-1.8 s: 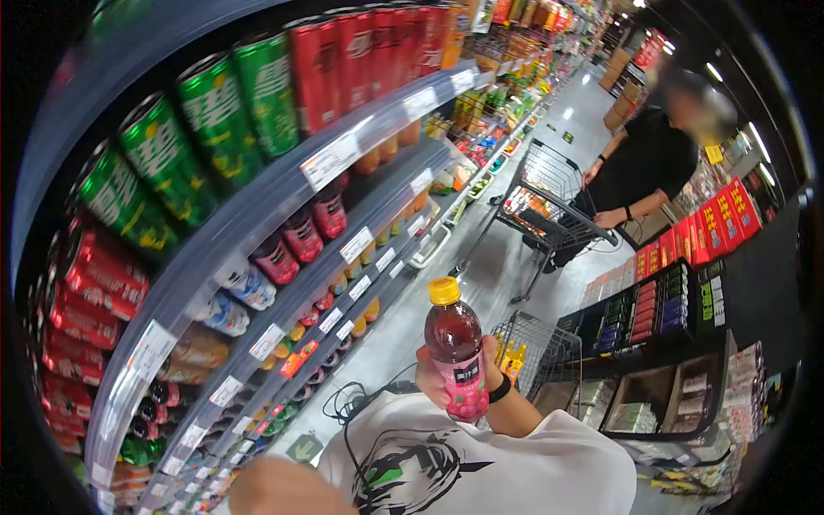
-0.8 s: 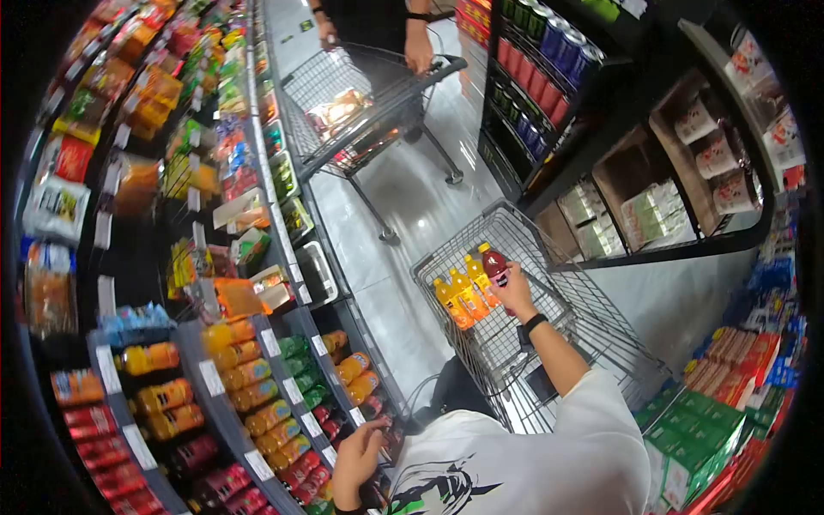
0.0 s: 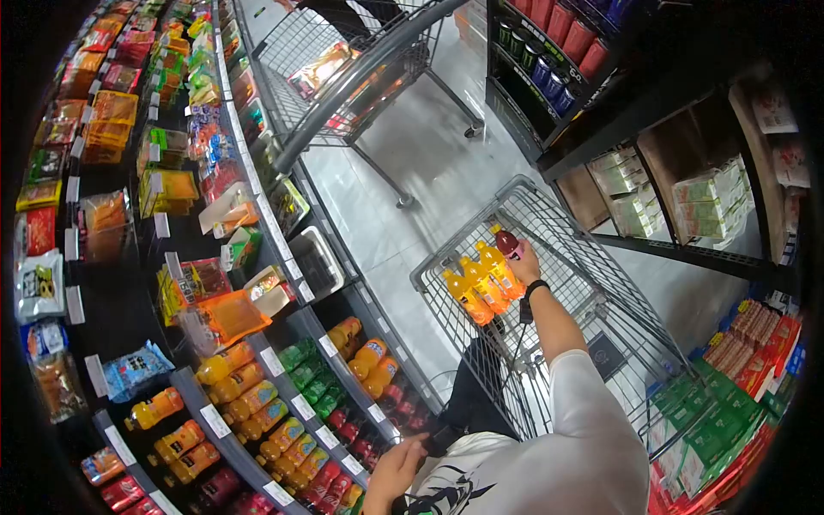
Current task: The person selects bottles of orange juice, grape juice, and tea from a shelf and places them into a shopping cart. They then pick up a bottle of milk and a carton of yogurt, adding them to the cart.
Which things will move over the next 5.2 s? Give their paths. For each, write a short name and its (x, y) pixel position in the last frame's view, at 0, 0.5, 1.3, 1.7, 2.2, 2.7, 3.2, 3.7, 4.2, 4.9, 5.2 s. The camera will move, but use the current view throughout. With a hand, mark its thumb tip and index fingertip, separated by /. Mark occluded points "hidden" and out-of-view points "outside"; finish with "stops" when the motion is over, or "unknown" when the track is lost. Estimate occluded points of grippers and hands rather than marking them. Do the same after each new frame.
grape juice bottle with pink label: outside outside (263, 514) outside outside (389, 489) (418, 459) outside outside outside (486, 409)
left hand: (417, 446)/(423, 438) (379, 502)/(381, 486) outside outside outside outside outside/(467, 504) outside outside outside/(389, 501) (457, 462)/(429, 421)
right hand: (507, 261)/(521, 241) (458, 315)/(462, 300) outside/(234, 510) outside outside outside/(365, 481) (383, 486)/(406, 446) outside outside outside/(428, 490) (490, 437)/(498, 388)

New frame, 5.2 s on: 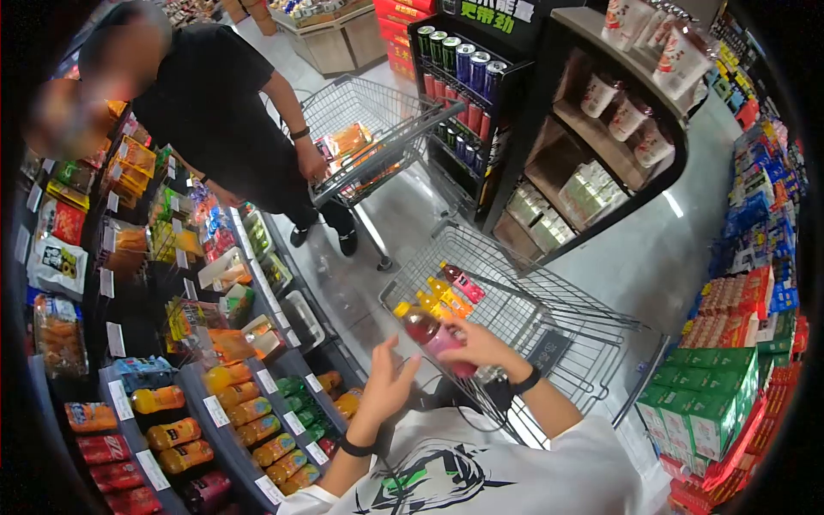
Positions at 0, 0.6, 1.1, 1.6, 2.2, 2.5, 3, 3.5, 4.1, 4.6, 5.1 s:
grape juice bottle with pink label: (436, 340) (477, 267) (473, 277) stops
grape juice bottle with pink label: (206, 489) (206, 489) (206, 489) (206, 489) (206, 489) (206, 489) (262, 506) (336, 453) (422, 442) (392, 445) (337, 475)
left hand: (418, 360)/(394, 337) (407, 392)/(401, 388) (401, 410)/(397, 406) (394, 448)/(387, 439) outside outside outside outside (383, 483)/(367, 463) (369, 450)/(363, 425) (328, 468)/(311, 443)
right hand: (443, 358)/(442, 325) (478, 277)/(487, 266) (474, 287)/(481, 271) (440, 309)/(443, 300) (319, 476)/(308, 469) outside outside (331, 486)/(325, 477) (418, 456)/(412, 441) (392, 458)/(376, 440) (346, 473)/(343, 459)

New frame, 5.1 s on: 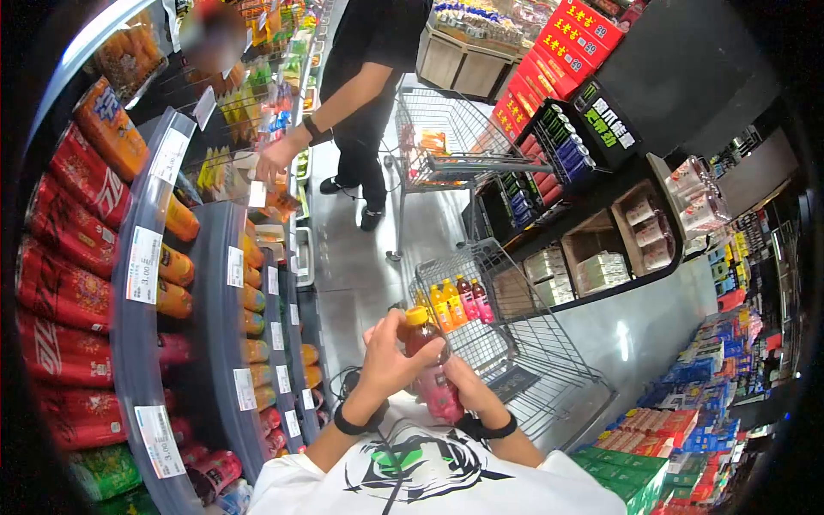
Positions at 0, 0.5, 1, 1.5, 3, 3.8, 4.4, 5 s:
grape juice bottle with pink label: (431, 366) (466, 353) (494, 350) (487, 347) (495, 306) (499, 315) stops
gray wire shopping cart: (502, 337) (502, 337) (502, 337) (502, 337) (502, 337) (502, 337) (502, 337) (561, 351)
left hand: (443, 348)/(420, 323) (497, 339)/(485, 310) (529, 332)/(513, 314) (503, 309)/(480, 317) (423, 352)/(412, 359) (493, 341)/(486, 336) (503, 426)/(500, 413) (516, 465)/(539, 446)
right hand: (448, 362)/(420, 360) (494, 350)/(468, 340) (500, 364)/(508, 335) (499, 353)/(497, 335) (485, 302)/(506, 296) (548, 369)/(555, 363) (542, 493)/(546, 488) outside

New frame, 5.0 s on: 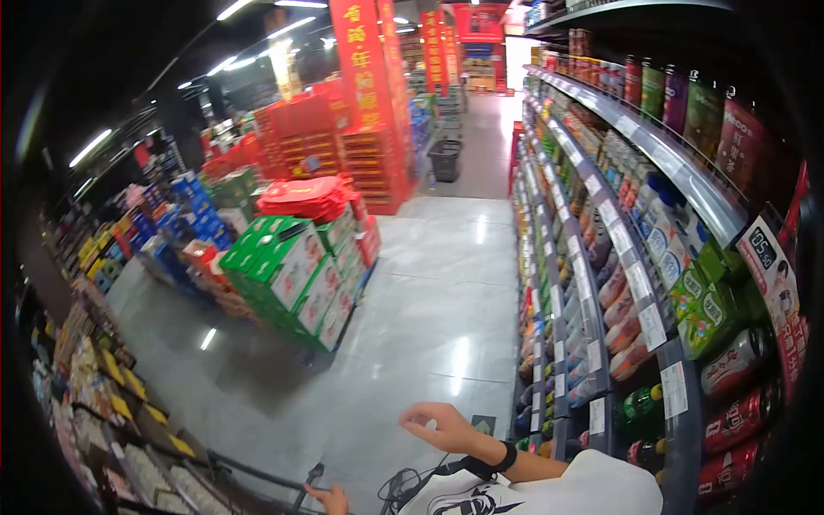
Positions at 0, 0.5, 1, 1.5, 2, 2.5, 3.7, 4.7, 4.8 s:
gray wire shopping cart: (245, 496) outside outside stops
left hand: (331, 486)/(301, 486) (332, 479)/(295, 480) (318, 477)/(299, 491) (318, 479)/(312, 490) (322, 460)/(317, 485) (428, 453)/(435, 456) (499, 453)/(496, 455) (491, 485)/(490, 482) (493, 476)/(491, 473)
right hand: (408, 426)/(402, 421) (396, 396)/(392, 393) (289, 422)/(286, 424) (294, 376)/(290, 384) (295, 350)/(290, 357) (361, 403)/(364, 417) outside unknown

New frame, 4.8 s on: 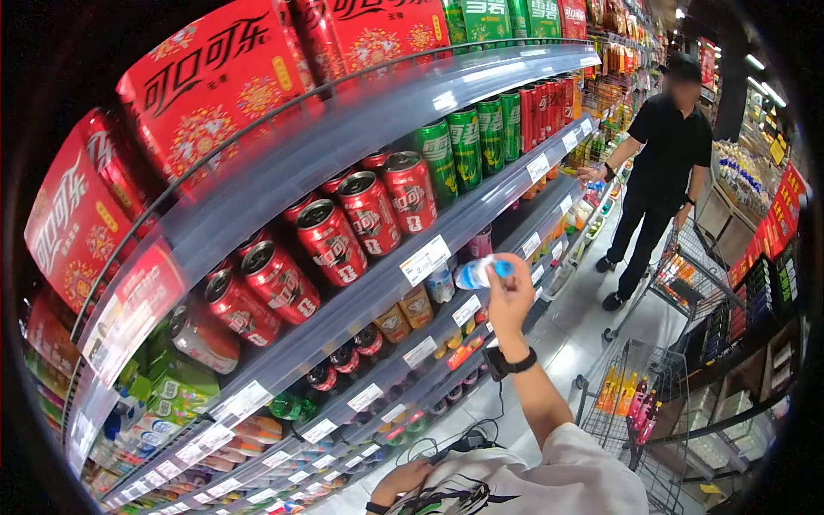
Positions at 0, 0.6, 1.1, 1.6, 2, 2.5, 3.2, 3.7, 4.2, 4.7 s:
white drink bottle with blue cap: (482, 273) (447, 511) (547, 506) (643, 470) (635, 444) (585, 394) (663, 370) (633, 395) (635, 399) (674, 376)
left hand: (430, 467)/(430, 466) (411, 492)/(444, 480) (506, 508)/(513, 486) (587, 485)/(588, 458) (585, 461)/(588, 435) (532, 403)/(533, 405) (562, 389)/(560, 386) (600, 389)/(592, 392) (611, 393)/(603, 397) (613, 402)/(604, 404)
right hand: (492, 272)/(503, 260) (483, 493)/(480, 471) (612, 470)/(540, 466) (660, 451)/(630, 449) (632, 433)/(612, 426) (558, 399)/(569, 379) (636, 390)/(653, 382) (596, 422)/(607, 418) (596, 426)/(602, 429) (644, 420)/(656, 425)

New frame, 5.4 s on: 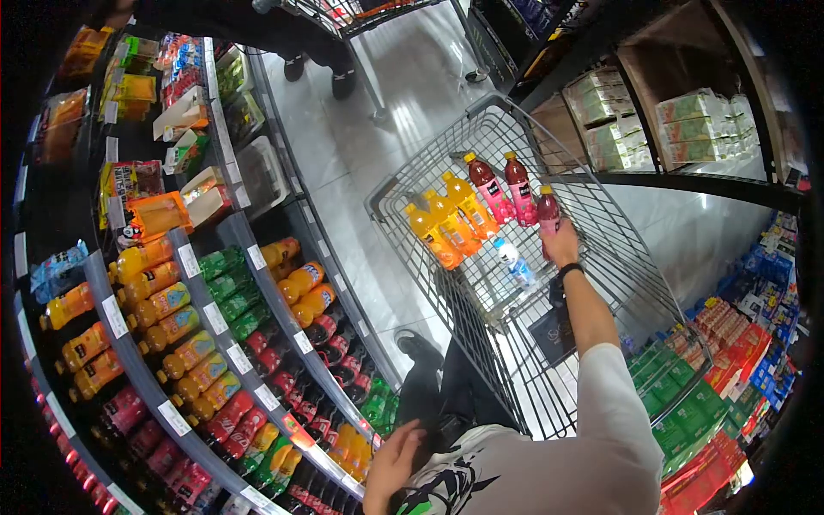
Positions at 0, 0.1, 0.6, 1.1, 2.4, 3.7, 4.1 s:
grape juice bottle with pink label: (550, 219) (551, 238) (535, 252) (528, 217) (483, 269) hidden hidden
left hand: (415, 436)/(417, 424) (413, 436)/(415, 425) (408, 436)/(410, 423) (414, 434)/(416, 422) (405, 440)/(407, 426) outside/(341, 505) outside/(343, 514)
right hand: (541, 230)/(559, 224) (540, 249)/(559, 243) (526, 253)/(542, 256) (518, 227)/(534, 222) (475, 301)/(496, 266) outside/(211, 509) (196, 500)/(179, 487)

